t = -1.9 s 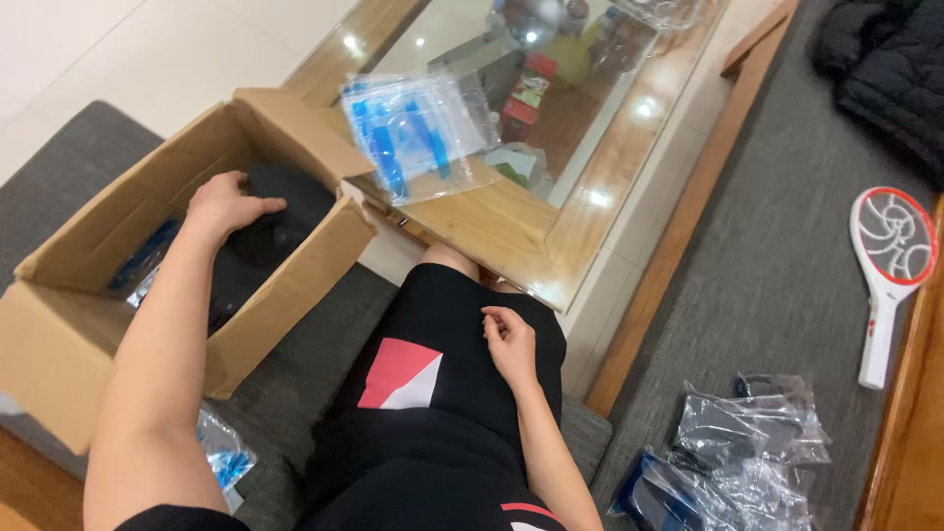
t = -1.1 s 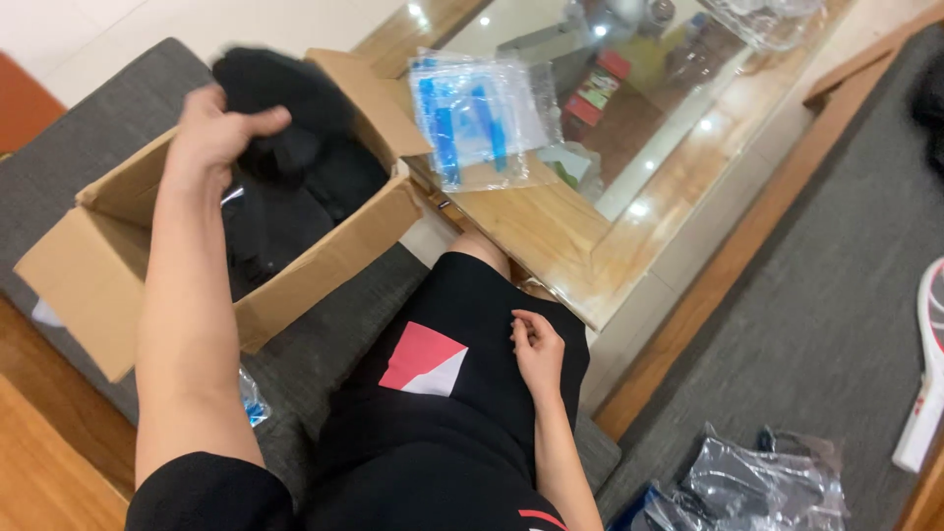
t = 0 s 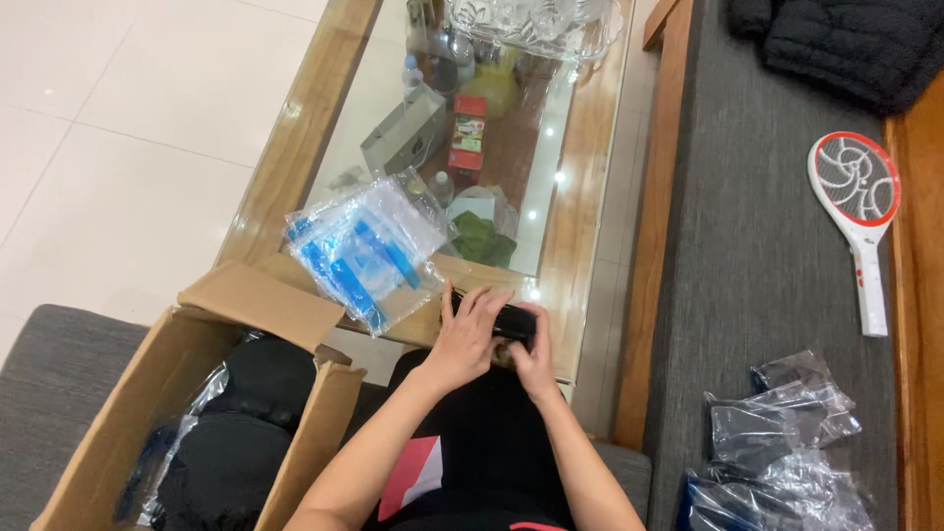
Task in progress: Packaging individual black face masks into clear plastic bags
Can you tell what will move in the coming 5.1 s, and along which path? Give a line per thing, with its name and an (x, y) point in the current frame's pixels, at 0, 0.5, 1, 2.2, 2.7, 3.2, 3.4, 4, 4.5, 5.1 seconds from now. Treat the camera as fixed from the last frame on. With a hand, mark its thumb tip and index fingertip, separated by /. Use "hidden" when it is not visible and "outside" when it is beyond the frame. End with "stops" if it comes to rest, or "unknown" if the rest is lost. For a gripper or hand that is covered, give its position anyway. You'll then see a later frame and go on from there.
stack of black face masks: (497, 317) (505, 340) (519, 337) (476, 365) (449, 361) (452, 363) (453, 363) (464, 367) (465, 375) (459, 354)
left hand: (490, 340)/(509, 294) (493, 350)/(521, 313) (542, 390)/(528, 360) (504, 376)/(480, 351) (467, 369)/(451, 350) (469, 375)/(452, 353) (471, 373)/(455, 351) (488, 368)/(470, 353) (495, 372)/(477, 362) (484, 373)/(468, 361)
right hand: (512, 343)/(519, 305) (524, 349)/(527, 323) (528, 363)/(541, 339) (510, 388)/(510, 381) (554, 340)/(567, 334) (540, 354)/(548, 325) (538, 353)/(546, 323) (489, 352)/(488, 324) (487, 348)/(488, 346) (502, 377)/(499, 369)

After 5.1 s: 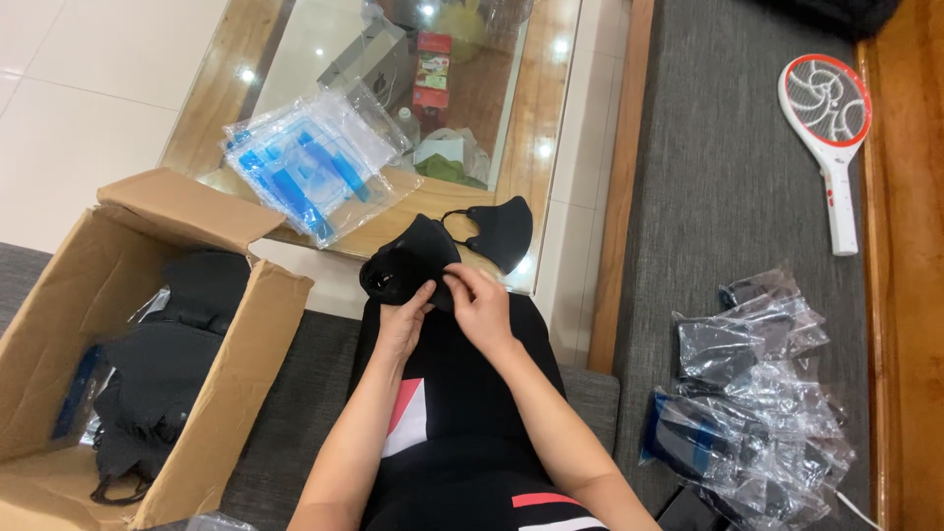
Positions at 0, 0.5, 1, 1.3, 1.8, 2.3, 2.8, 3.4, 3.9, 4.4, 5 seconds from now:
black face mask: (415, 276) (498, 226) (493, 223) (495, 225) (495, 225) (495, 225) (495, 225) hidden hidden hidden hidden
black face mask: hidden hidden hidden hidden hidden hidden (397, 271) (496, 215) stops
left hand: (436, 284)/(421, 274) (422, 274)/(405, 258) (422, 276)/(405, 256) (423, 271)/(409, 255) (434, 283)/(418, 268) (443, 285)/(427, 270) (434, 284)/(421, 272) (420, 275)/(405, 259) (424, 278)/(406, 257) (423, 279)/(407, 258) (430, 280)/(415, 262)
right hand: (448, 276)/(444, 267) (513, 248)/(520, 242) (511, 244)/(527, 227) (470, 253)/(489, 230) (437, 269)/(443, 233) (434, 254)/(434, 227) (432, 267)/(433, 259) (503, 247)/(508, 245) (512, 250)/(536, 232) (494, 255)/(501, 236) (437, 278)/(456, 237)

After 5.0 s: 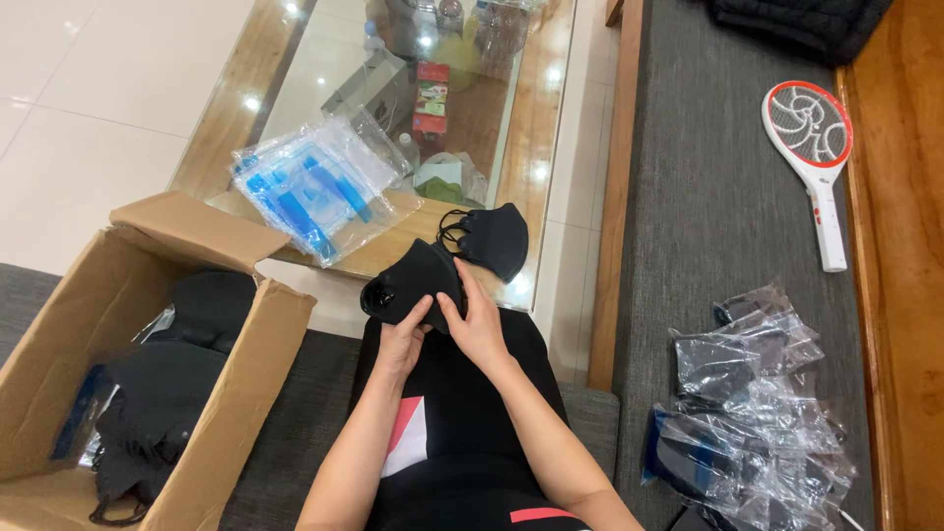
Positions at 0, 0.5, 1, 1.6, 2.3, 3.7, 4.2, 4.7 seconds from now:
black face mask: hidden hidden (404, 289) (459, 257) (496, 238) stops
left hand: (431, 297)/(417, 280) (451, 302)/(433, 291) (434, 302)/(420, 286) (424, 297)/(405, 277) (422, 298)/(404, 278) (429, 301)/(414, 282) stops
right hand: (439, 294)/(457, 255) (436, 273)/(435, 240) (439, 292)/(440, 281) (486, 274)/(489, 268) (514, 262)/(530, 249) unknown

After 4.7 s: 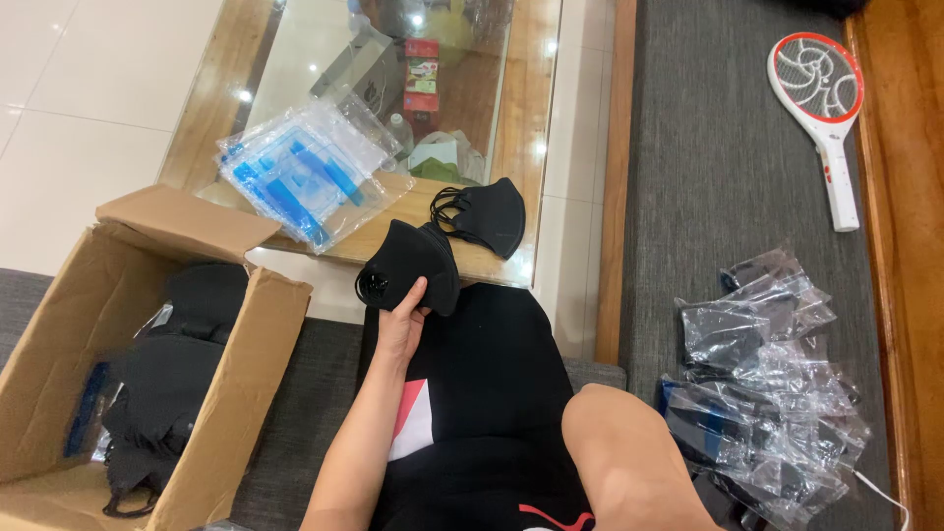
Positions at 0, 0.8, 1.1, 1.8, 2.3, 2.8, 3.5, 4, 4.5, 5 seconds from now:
black face mask: hidden hidden hidden (407, 274) (492, 211) stops
right hand: (681, 530)/outside (422, 243)/(413, 217) (416, 247)/(414, 244) (448, 273)/(443, 267) (510, 238)/(515, 229) (508, 240)/(520, 224) (433, 271)/(444, 240) (436, 255)/(444, 215) (425, 249)/(422, 241) (428, 272)/(428, 265)

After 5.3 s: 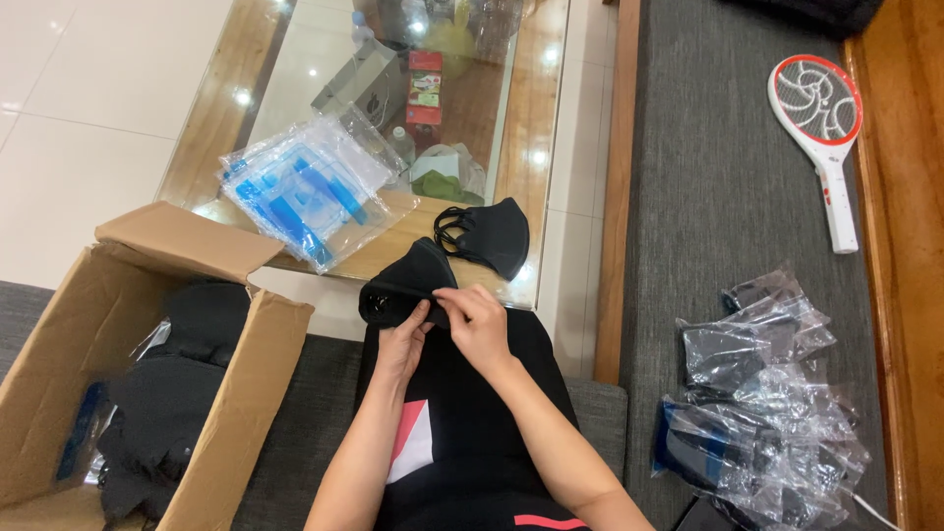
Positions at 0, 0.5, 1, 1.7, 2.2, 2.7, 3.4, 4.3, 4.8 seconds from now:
black face mask: (409, 299) (495, 224) (498, 232) (495, 232) (495, 232) (495, 232) (495, 232) hidden hidden
black face mask: hidden hidden hidden hidden hidden hidden (400, 290) (496, 227) (495, 229)
left hand: (429, 299)/(417, 288) (419, 297)/(405, 280) (423, 301)/(405, 279) (425, 298)/(408, 276) (441, 305)/(426, 283) (447, 311)/(428, 286) (428, 295)/(414, 283) stops
right hand: (443, 297)/(436, 290) (507, 253)/(508, 249) (511, 258)/(529, 243) (496, 258)/(505, 245) (449, 289)/(456, 254) (441, 274)/(438, 249) (434, 297)/(431, 287) (508, 253)/(516, 245) (511, 252)/(528, 236)

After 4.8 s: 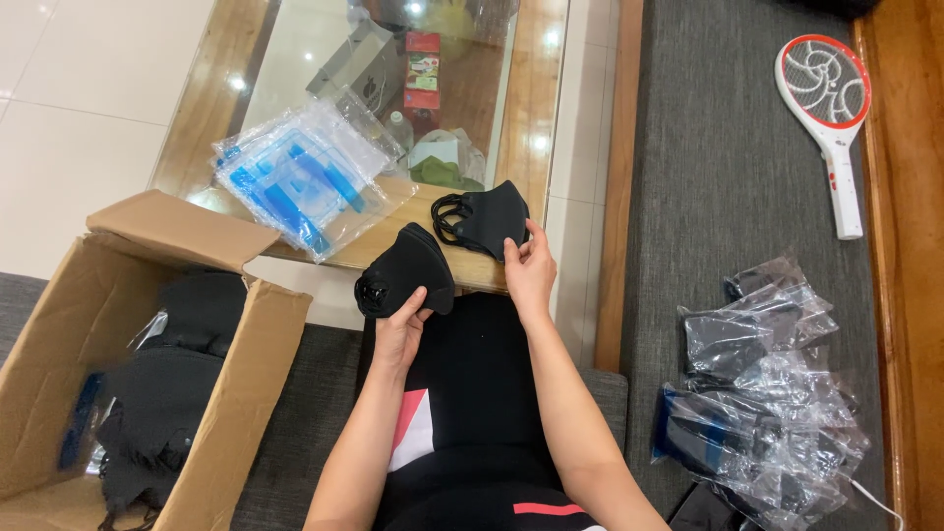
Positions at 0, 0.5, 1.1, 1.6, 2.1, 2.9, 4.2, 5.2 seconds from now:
stack of black face masks: (407, 274) (413, 272) (415, 280) (436, 302) (436, 299) (414, 262) (411, 264) (442, 279)
black face mask: hidden hidden hidden hidden hidden (420, 268) (489, 210) (490, 198)
left hand: (422, 290)/(403, 267) (429, 291)/(413, 270) (435, 286)/(418, 269) (461, 312)/(428, 283) (468, 307)/(434, 287) (446, 274)/(422, 261) (427, 265)/(408, 255) (466, 295)/(436, 276)
right hand: (510, 242)/(528, 225) (506, 240)/(528, 221) (505, 246)/(521, 228) (459, 278)/(463, 245) (463, 265)/(464, 252) (457, 268)/(452, 257) (502, 237)/(511, 227) (472, 246)/(472, 228)

